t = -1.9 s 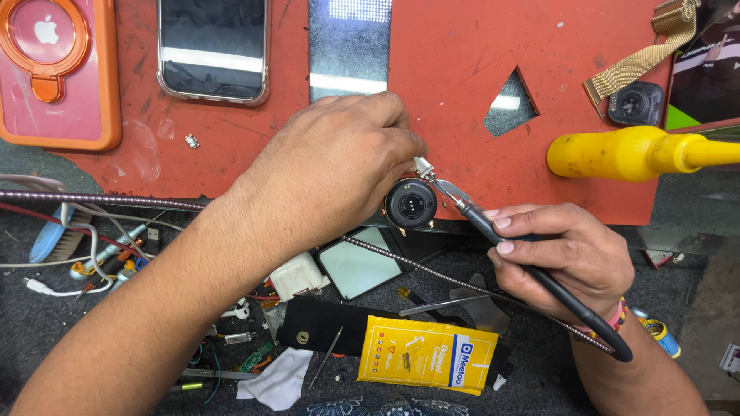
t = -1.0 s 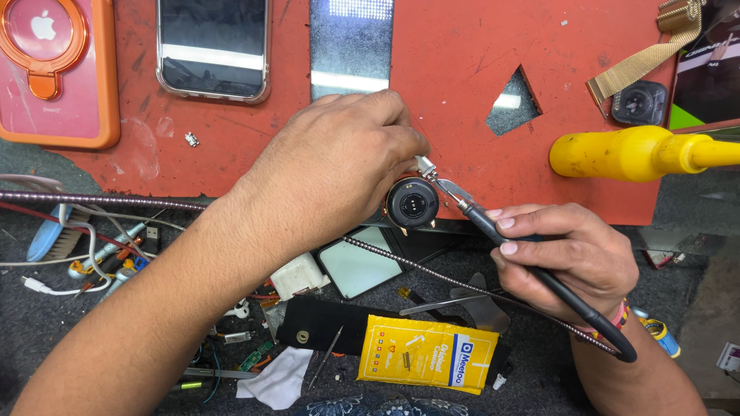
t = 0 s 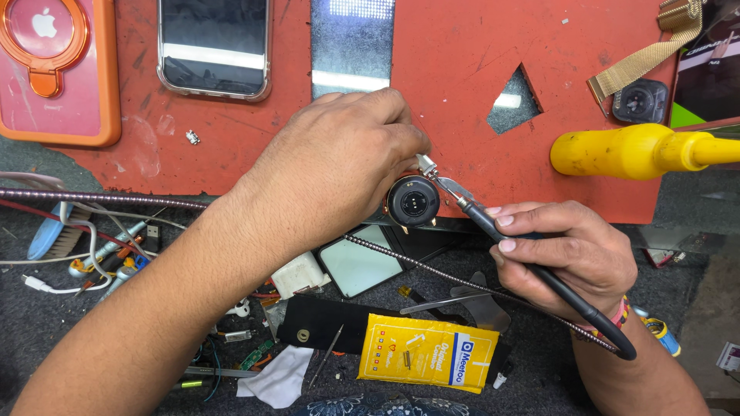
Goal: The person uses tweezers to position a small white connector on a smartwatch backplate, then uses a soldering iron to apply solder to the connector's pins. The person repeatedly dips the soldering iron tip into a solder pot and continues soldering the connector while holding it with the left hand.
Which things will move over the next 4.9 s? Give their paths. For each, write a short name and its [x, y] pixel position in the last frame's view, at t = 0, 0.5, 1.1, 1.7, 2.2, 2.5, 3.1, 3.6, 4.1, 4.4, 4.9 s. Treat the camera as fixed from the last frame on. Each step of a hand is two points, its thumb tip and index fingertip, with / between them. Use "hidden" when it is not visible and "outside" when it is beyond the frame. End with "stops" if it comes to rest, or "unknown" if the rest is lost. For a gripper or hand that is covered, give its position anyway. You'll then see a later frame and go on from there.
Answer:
black soldering iron: [527, 261] [526, 260] [524, 262] [525, 261] [527, 262] [526, 262] [526, 261] [531, 264] [531, 264] [547, 250] [492, 218]
right hand: [495, 248]/[507, 242] [494, 250]/[506, 242] [491, 250]/[503, 242] [494, 250]/[505, 242] [494, 249]/[506, 243] [494, 248]/[506, 242] [494, 248]/[505, 241] [499, 250]/[511, 243] [499, 249]/[512, 245] [518, 254]/[535, 235] [414, 238]/[475, 217]

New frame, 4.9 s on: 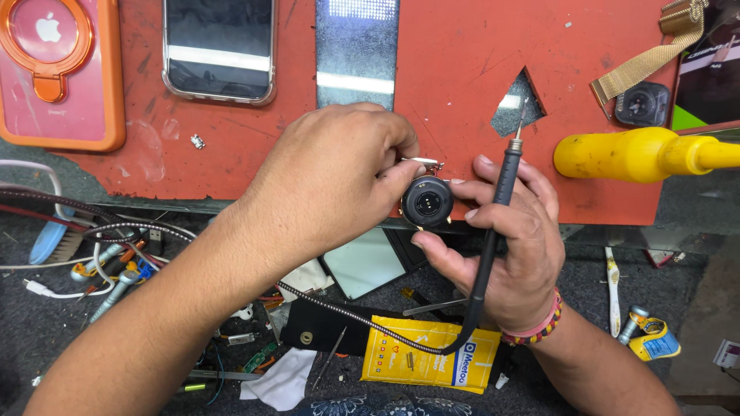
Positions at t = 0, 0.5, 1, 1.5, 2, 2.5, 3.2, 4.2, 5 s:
black soldering iron: [496, 217] [490, 213] [497, 212] [536, 249] [537, 268] [485, 206] [495, 167] [512, 231] [491, 244]
small white connector: [423, 162] [422, 152] [430, 166] [435, 249] [438, 267] [391, 215] [396, 207] [380, 216] [375, 219]
round black smartwatch body: [427, 202] [427, 202] [427, 202] [427, 202] [427, 202] [424, 196] [422, 146] [410, 159] [410, 159]
left hand: [413, 166]/[401, 157] [411, 159]/[400, 153] [421, 180]/[406, 166] [424, 267]/[414, 249] [425, 292]/[419, 273] [384, 232]/[376, 212] [388, 214]/[380, 202] [368, 247]/[382, 221] [359, 252]/[380, 221]
right hand: [417, 237]/[479, 216] [416, 235]/[471, 214] [422, 237]/[481, 212] [450, 281]/[518, 260] [463, 275]/[524, 271] [413, 229]/[467, 210] [437, 176]/[477, 166] [451, 233]/[489, 236] [431, 252]/[467, 251]

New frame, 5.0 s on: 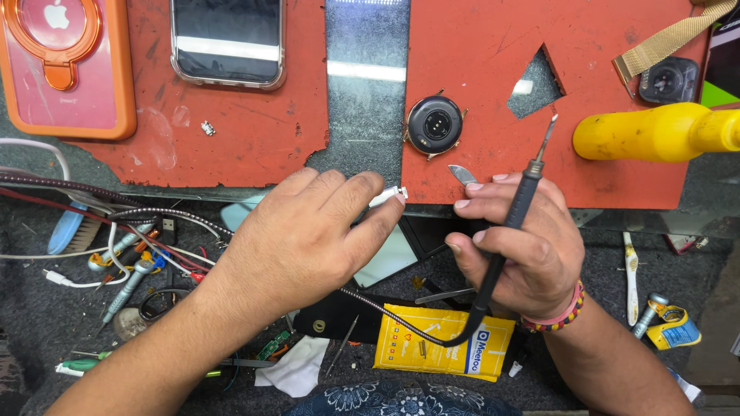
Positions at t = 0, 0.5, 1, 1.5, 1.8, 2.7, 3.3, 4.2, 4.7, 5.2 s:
black soldering iron: [511, 224] [470, 207] [465, 210] [463, 199] [457, 205] [515, 227] [500, 289] [489, 286] stops
small white connector: [388, 196] [389, 207] [388, 209] [390, 208] [387, 207] [387, 213] stops
left hand: [371, 231]/[393, 199] [378, 239]/[387, 213] [376, 242]/[393, 210] stops
right hand: [446, 232]/[486, 231] [416, 214]/[445, 221] [414, 213]/[444, 218] [414, 210]/[442, 211] [415, 209]/[437, 201] [499, 276]/[497, 237] [471, 271]/[491, 266] [449, 284]/[469, 276] stops

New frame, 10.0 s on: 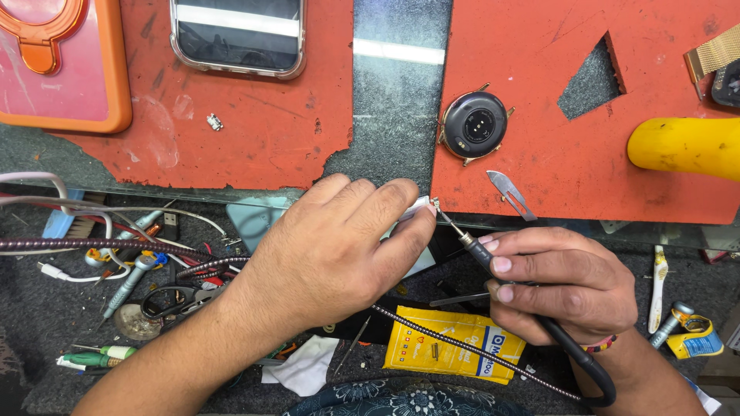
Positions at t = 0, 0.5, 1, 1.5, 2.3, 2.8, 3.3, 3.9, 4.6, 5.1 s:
black soldering iron: [527, 298] [523, 298] [523, 297] [523, 298] [524, 298] [542, 299] [615, 354] [606, 404] [609, 400] [615, 343]
small white connector: [419, 207] [417, 205] [417, 205] [420, 205] [420, 204] [416, 207] [456, 299] [466, 332] [468, 327] [435, 201]
left hand: [410, 244]/[420, 212] [408, 245]/[420, 209] [410, 248]/[421, 211] [411, 244]/[422, 210] [411, 244]/[421, 211] [406, 251]/[430, 220] [463, 354]/[475, 313] [474, 398]/[478, 346] [475, 390]/[479, 335] [446, 252]/[453, 224]
right hand: [479, 289]/[504, 285] [478, 289]/[500, 284] [476, 291]/[501, 284] [477, 290]/[500, 286] [479, 291]/[504, 289] [504, 282]/[533, 282] [521, 329]/[586, 353] [504, 380]/[572, 414] [507, 371]/[582, 410] [548, 309]/[604, 335]

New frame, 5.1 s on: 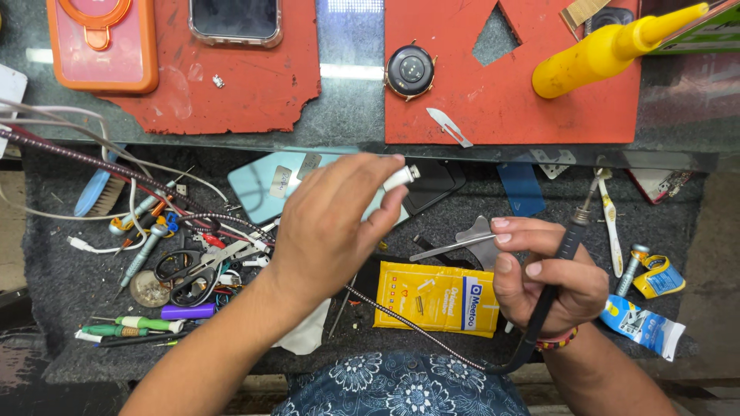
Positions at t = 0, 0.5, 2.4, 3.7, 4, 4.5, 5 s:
black soldering iron: [557, 268] [547, 245] [551, 270] [541, 186] [549, 190] [548, 182] [568, 184]
small white connector: [400, 178] [418, 126] [450, 150] stops
round solder tin: hidden hidden hidden [425, 247] [427, 231] [424, 202] [421, 202]
steel scalpel blade: [449, 127] [449, 127] [449, 127] [505, 150] [506, 155] [512, 140] [514, 141]
left hand: [402, 197]/[398, 162] [411, 150]/[411, 123] [96, 175]/outside [440, 279]/[383, 198] [446, 264]/[384, 186] [442, 233]/[391, 156] [441, 233]/[387, 159]
right hand: [502, 255]/[545, 260] [500, 233]/[533, 237] [507, 255]/[536, 255] [509, 174]/[533, 178] [512, 172]/[534, 182] [518, 183]/[533, 178] [524, 171]/[551, 172]

